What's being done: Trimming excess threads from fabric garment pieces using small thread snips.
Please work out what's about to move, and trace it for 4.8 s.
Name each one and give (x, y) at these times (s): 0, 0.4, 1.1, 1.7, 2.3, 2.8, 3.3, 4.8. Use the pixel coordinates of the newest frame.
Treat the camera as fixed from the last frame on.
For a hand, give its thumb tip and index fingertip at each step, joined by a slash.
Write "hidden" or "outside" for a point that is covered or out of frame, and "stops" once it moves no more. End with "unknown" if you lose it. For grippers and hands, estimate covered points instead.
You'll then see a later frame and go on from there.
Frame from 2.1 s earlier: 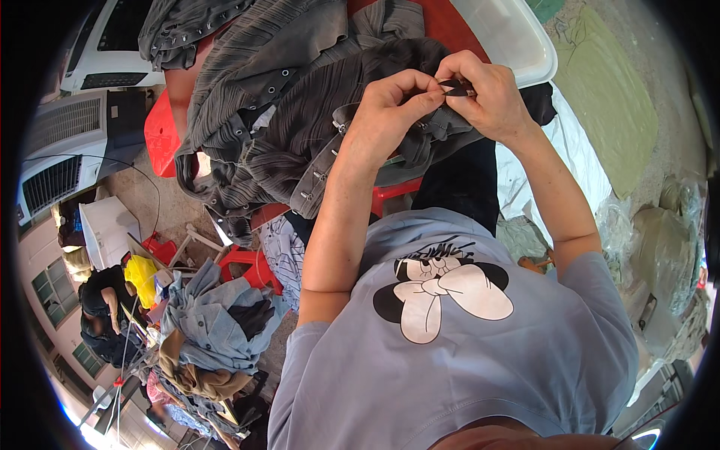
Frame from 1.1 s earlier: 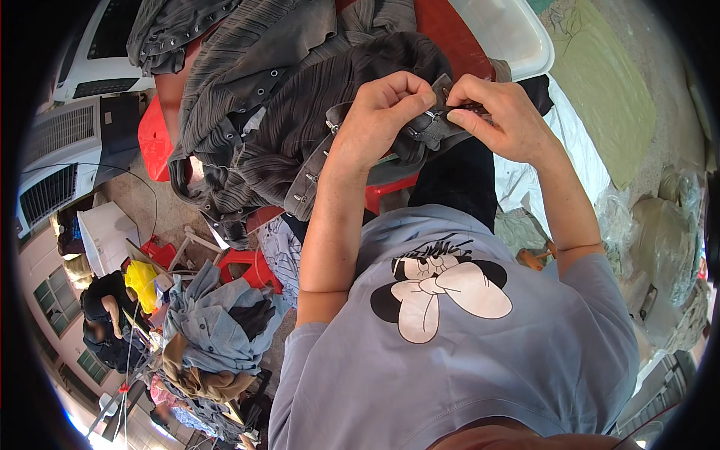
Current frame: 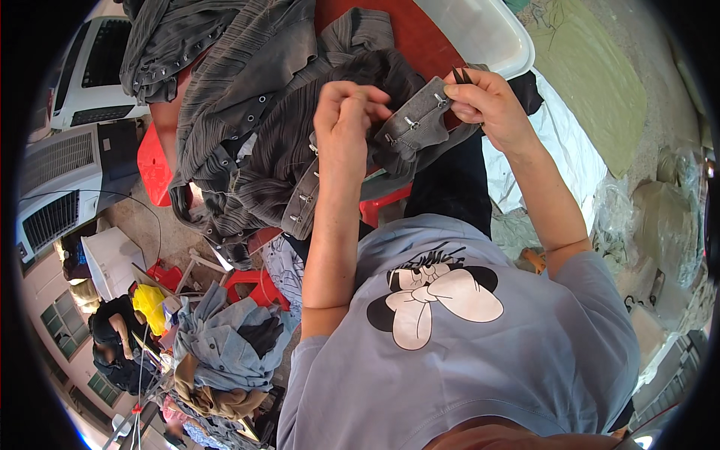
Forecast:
black thread snips: (464, 81) (472, 83) (568, 40) outside (506, 43) (515, 67) (507, 96) (487, 115)
dark grey pleated garment with metal hooks: (304, 129) (318, 123) (331, 129) (267, 103) (307, 126) (329, 113) (332, 111) (326, 127)
left hand: (359, 91)/(365, 92) (420, 100)/(414, 86) (417, 168)/(403, 155) (139, 211)/(132, 201) (249, 253)/(241, 249) (225, 249)/(206, 255) (434, 143)/(453, 138) (448, 117)/(449, 111)
right hand: (448, 86)/(447, 95) (455, 90)/(454, 105) (546, 34)/(542, 32) unknown

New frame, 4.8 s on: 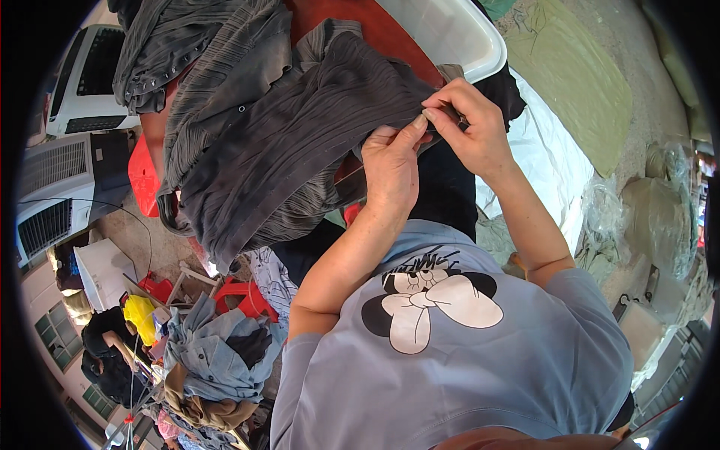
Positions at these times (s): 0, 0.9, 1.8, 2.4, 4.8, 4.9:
black thread snips: (457, 115) (455, 96) (451, 35) (295, 117) (192, 118) (191, 121)
dark grey pleated garment with metal hooks: (304, 135) (303, 137) (271, 148) stops
left hand: (417, 119)/(419, 113) (386, 106)/(419, 102) (366, 88)/(407, 66) (163, 241)/(165, 178) (141, 412)/(115, 384) (138, 403)/(111, 375)
right hand: (433, 113)/(435, 106) (427, 91)/(431, 90) (591, 66)/outside (285, 124)/(266, 143) (186, 113)/(183, 133) (184, 112)/(182, 133)

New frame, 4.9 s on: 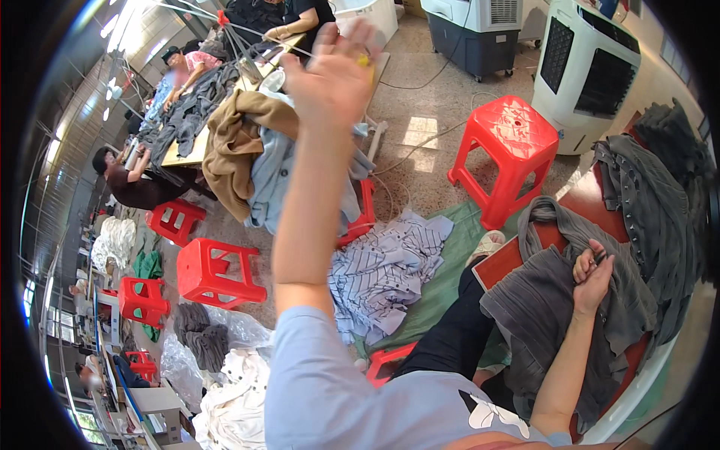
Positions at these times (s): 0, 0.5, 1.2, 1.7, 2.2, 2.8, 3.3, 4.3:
black thread snips: (599, 256) (496, 270) (488, 279) (479, 276) (467, 273) (475, 250) (495, 206) (494, 218)
left hand: (276, 58)/(333, 24) (429, 160)/(482, 135) (444, 202)/(496, 182) (437, 207)/(485, 187) (407, 214)/(451, 185) (413, 222)/(449, 206) (374, 282)/(401, 279) (386, 301)/(404, 301)
right hand: (607, 252)/(590, 242) (502, 281)/(505, 251) (486, 285)/(498, 254) (478, 281)/(489, 251) (468, 278)/(478, 253) (474, 257)/(486, 229) (493, 214)/(501, 189) (493, 222)/(497, 201)

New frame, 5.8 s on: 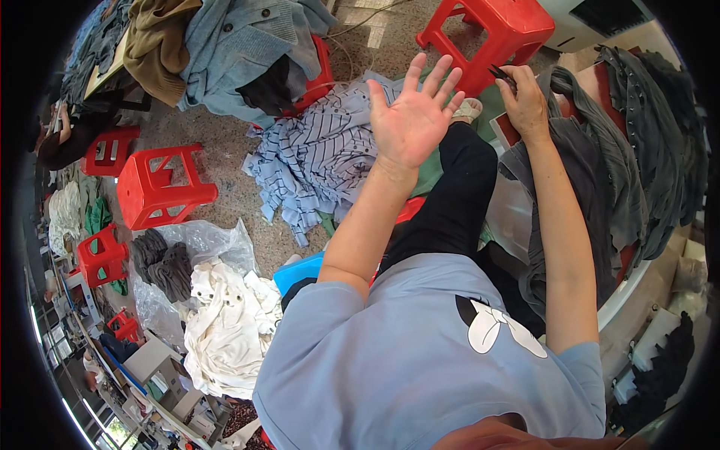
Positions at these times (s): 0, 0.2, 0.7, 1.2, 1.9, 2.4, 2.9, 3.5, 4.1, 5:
black thread snips: (504, 77) (491, 82) (452, 123) (444, 129) (441, 140) (441, 155) (440, 157) (447, 164) (519, 104) (518, 105)
left hand: (370, 78)/(425, 55) (398, 87)/(424, 80) (432, 138)/(431, 121) (415, 140)/(428, 128) (404, 145)/(398, 139) (402, 158)/(407, 147) (415, 161)/(421, 150) (393, 155)/(398, 155) (403, 174)/(407, 174) (379, 132)/(428, 123)
right hand: (499, 80)/(503, 69) (488, 85)/(493, 76) (443, 118)/(444, 118) (437, 133)/(441, 130) (449, 147)/(452, 140) (438, 155)/(433, 153) (438, 157)/(433, 157) (443, 166)/(444, 158) (513, 97)/(510, 96) (527, 100)/(530, 105)

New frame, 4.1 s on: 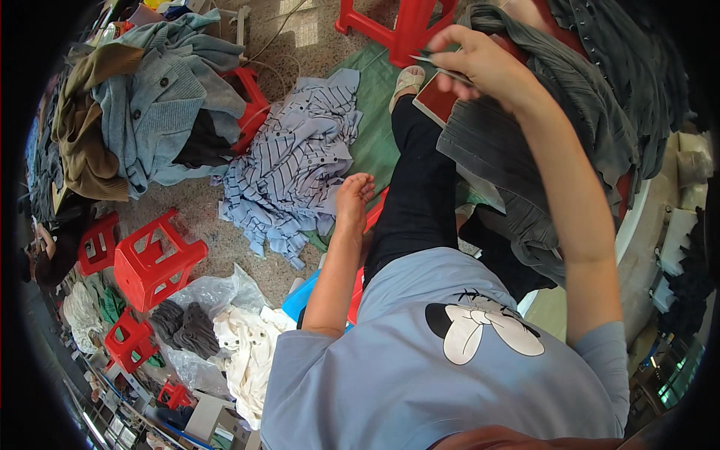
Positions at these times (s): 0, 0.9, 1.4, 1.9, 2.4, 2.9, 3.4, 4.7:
black thread snips: (443, 69) (447, 67) (465, 72) (484, 78) (456, 82) (478, 87) (509, 108) (513, 118)
left hand: (360, 177)/(364, 175) (314, 150)/(361, 121) (326, 170)/(336, 171) (368, 197)/(371, 194) (361, 195)/(364, 193) (356, 189)/(357, 186) (380, 110)/(385, 97) (416, 87)/(419, 85)
right hand: (433, 65)/(431, 63) (455, 58)/(461, 62) (456, 66)/(465, 58) (467, 80)/(469, 62) (451, 93)/(460, 71) (480, 95)/(486, 80) (494, 106)/(502, 103) (503, 118)/(506, 110)

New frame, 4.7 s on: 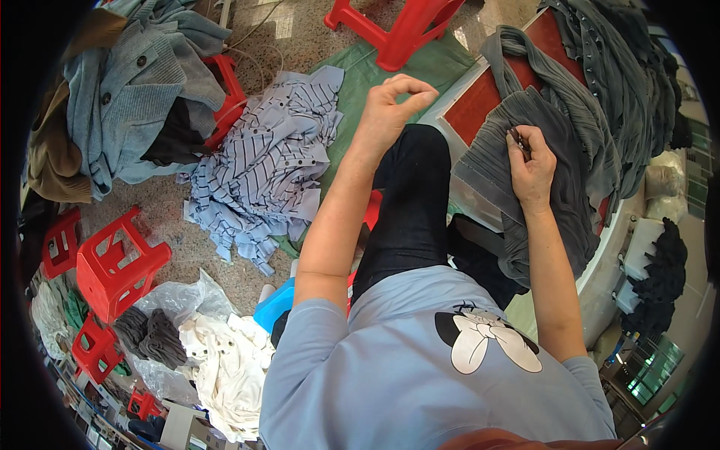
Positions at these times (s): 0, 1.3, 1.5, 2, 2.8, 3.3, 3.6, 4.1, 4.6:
black thread snips: (521, 142) (540, 145) (547, 150) (553, 154) hidden hidden hidden hidden (570, 165)
left hand: (430, 98)/(432, 95) (351, 182)/(351, 184) (362, 180)/(364, 180) (391, 183)/(384, 176) (445, 251)/(449, 243) (477, 249)/(477, 245) (514, 294)/(502, 280) (516, 294)/(495, 285) (495, 293)/(485, 282)
right hand: (510, 140)/(515, 133) (525, 138)/(527, 132) (533, 146)/(534, 137) (540, 149)/(539, 141) (565, 163)/(564, 156) (561, 150)/(554, 144) (575, 163)/(568, 159) (575, 165)/(569, 161) (565, 165)/(562, 158)

